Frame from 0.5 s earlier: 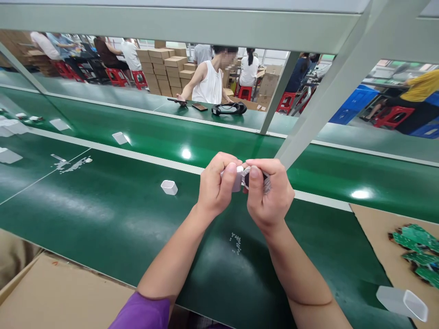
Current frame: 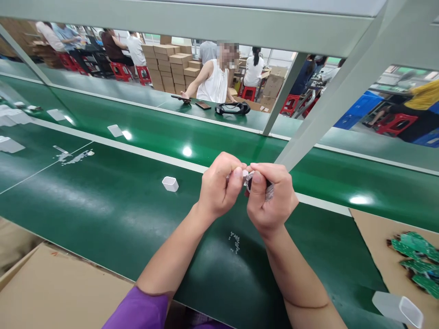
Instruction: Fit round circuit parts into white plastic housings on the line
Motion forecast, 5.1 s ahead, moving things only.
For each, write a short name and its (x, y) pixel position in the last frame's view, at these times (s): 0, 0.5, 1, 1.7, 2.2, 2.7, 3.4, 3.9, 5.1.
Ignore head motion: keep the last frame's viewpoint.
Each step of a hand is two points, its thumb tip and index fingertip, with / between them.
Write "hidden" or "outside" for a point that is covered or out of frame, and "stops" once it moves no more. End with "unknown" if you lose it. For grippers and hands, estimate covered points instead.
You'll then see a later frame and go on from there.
white plastic charger housing: (242, 177) (236, 178) (232, 176) (237, 175) (238, 175) (229, 175) (205, 163) (233, 156) (227, 174)
round white disc with black center: (257, 184) (267, 172) (263, 174) (258, 171) (254, 173) (249, 176) (226, 172) hidden hidden
left hand: (241, 168)/(245, 175) (236, 153)/(241, 164) (241, 162)/(235, 162) (234, 154)/(239, 162) (235, 158)/(240, 164) (239, 162)/(238, 169) (211, 148)/(217, 154) (200, 149)/(199, 148) (187, 171)/(180, 160)
right hand: (256, 172)/(249, 169) (268, 157)/(258, 158) (263, 160)/(255, 158) (255, 161)/(250, 154) (251, 164)/(244, 157) (248, 165)/(238, 161) (218, 169)/(217, 159) (234, 152)/(237, 153) (251, 235)/(242, 230)

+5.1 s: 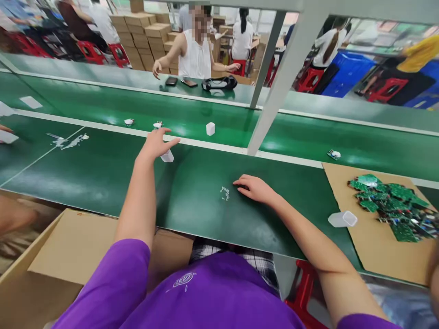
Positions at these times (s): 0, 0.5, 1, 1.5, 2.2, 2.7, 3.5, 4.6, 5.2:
white plastic charger housing: (167, 155) (175, 157) (226, 139) (227, 126) (223, 128) (220, 127) (222, 128) (230, 123) (227, 120)
round white disc with black center: hidden hidden hidden (257, 124) (246, 128) (248, 128) (250, 127) (248, 130) hidden
left hand: (179, 140)/(172, 132) (182, 161)/(178, 154) (226, 141)/(225, 131) (237, 127)/(229, 118) (235, 117)/(236, 124) (233, 118)/(234, 127) (234, 119)/(236, 125) (230, 113)/(233, 113) (227, 116)/(229, 111)
right hand: (238, 187)/(232, 186) (231, 188)/(231, 193) (232, 182)/(231, 185) (242, 115)/(238, 118) (238, 119)/(233, 121) (236, 120)/(232, 122) (238, 119)/(236, 123) (242, 117)/(235, 116) (239, 120)/(232, 114)

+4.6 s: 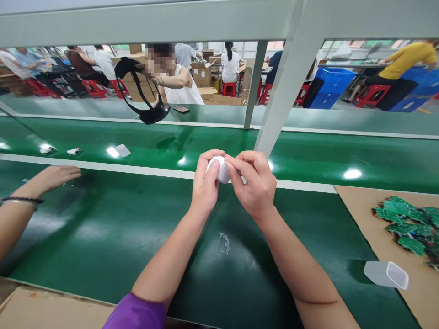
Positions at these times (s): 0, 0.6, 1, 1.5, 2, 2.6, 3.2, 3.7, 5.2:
white plastic charger housing: (219, 169) (213, 169) (215, 170) (216, 171) (212, 172) (209, 169) (202, 173) (199, 171) (227, 184)
round white disc with black center: (243, 176) hidden hidden hidden hidden hidden (226, 193) (222, 195) (246, 176)
left hand: (217, 158)/(222, 155) (213, 164)/(216, 156) (215, 167)/(219, 157) (216, 166)/(220, 158) (215, 170)/(218, 159) (215, 165)/(215, 155) (208, 165)/(214, 158) (202, 161)/(208, 159) (236, 171)/(231, 169)
right hand: (233, 162)/(224, 160) (229, 166)/(219, 162) (231, 164)/(223, 163) (233, 165)/(223, 166) (227, 171)/(215, 169) (226, 170)/(216, 164) (218, 179)/(207, 169) (212, 184)/(200, 165) (245, 162)/(241, 157)

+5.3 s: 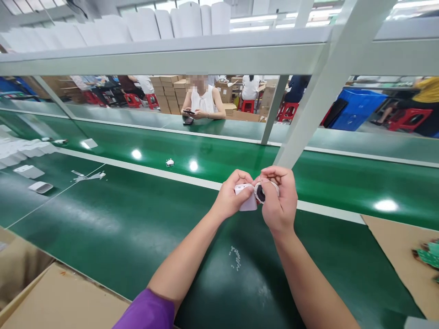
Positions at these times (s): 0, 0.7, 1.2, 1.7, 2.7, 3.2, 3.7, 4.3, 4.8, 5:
white plastic charger housing: (246, 196) (215, 179) (214, 179) (220, 181) (228, 184) (248, 197) (249, 197) (245, 193) stops
round white disc with black center: (266, 191) (255, 200) (260, 206) (258, 196) (264, 183) (264, 187) (264, 189) (270, 183) (262, 186) (261, 186)
left hand: (258, 185)/(251, 183) (215, 165)/(212, 166) (213, 166)/(211, 167) (220, 168)/(217, 169) (231, 171)/(227, 171) (253, 184)/(247, 181) (255, 183)/(248, 181) (249, 177)/(244, 179) (246, 178)/(241, 178) (245, 178)/(240, 178)
right hand: (266, 178)/(263, 172) (242, 194)/(240, 160) (246, 204)/(240, 159) (250, 192)/(241, 173) (250, 170)/(254, 180) (271, 164)/(266, 175) (272, 168)/(265, 177) (255, 172)/(253, 178) (246, 180)/(244, 183) (247, 179)/(245, 183)

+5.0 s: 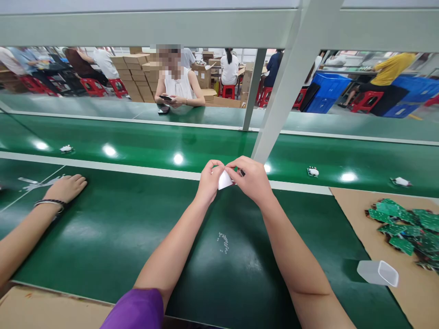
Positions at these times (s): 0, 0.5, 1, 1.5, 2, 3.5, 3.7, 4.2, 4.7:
round white disc with black center: (241, 172) (235, 171) (235, 173) (232, 174) (234, 177) (238, 173) (236, 172) (240, 175) (238, 175)
left hand: (225, 166)/(221, 166) (221, 166)/(221, 165) (224, 168)/(224, 161) (219, 163)/(218, 158) (217, 160)/(214, 158) (224, 164)/(221, 164) (219, 161)/(216, 160) (227, 167)/(224, 165) (224, 168)/(224, 164)
right hand: (227, 167)/(225, 171) (223, 167)/(222, 172) (220, 167)/(225, 169) (222, 167)/(217, 166) (223, 169)/(212, 169) (234, 161)/(228, 156) (237, 159)/(228, 161) (239, 162)/(230, 164) (238, 163)/(231, 166)

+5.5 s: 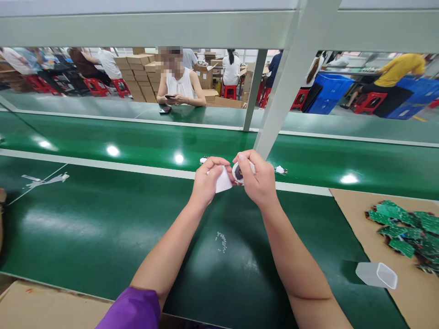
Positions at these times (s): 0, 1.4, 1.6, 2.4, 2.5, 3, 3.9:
white plastic charger housing: (222, 179) (225, 198) (216, 198) (232, 241) (232, 243) (232, 246) (232, 247)
round white disc with black center: (242, 171) hidden hidden (260, 226) stops
left hand: (225, 165)/(226, 165) (233, 187)/(232, 188) (220, 189)/(220, 189) (240, 227)/(240, 223) (240, 227)/(240, 223) (241, 230)/(242, 227) (242, 232)/(241, 228)

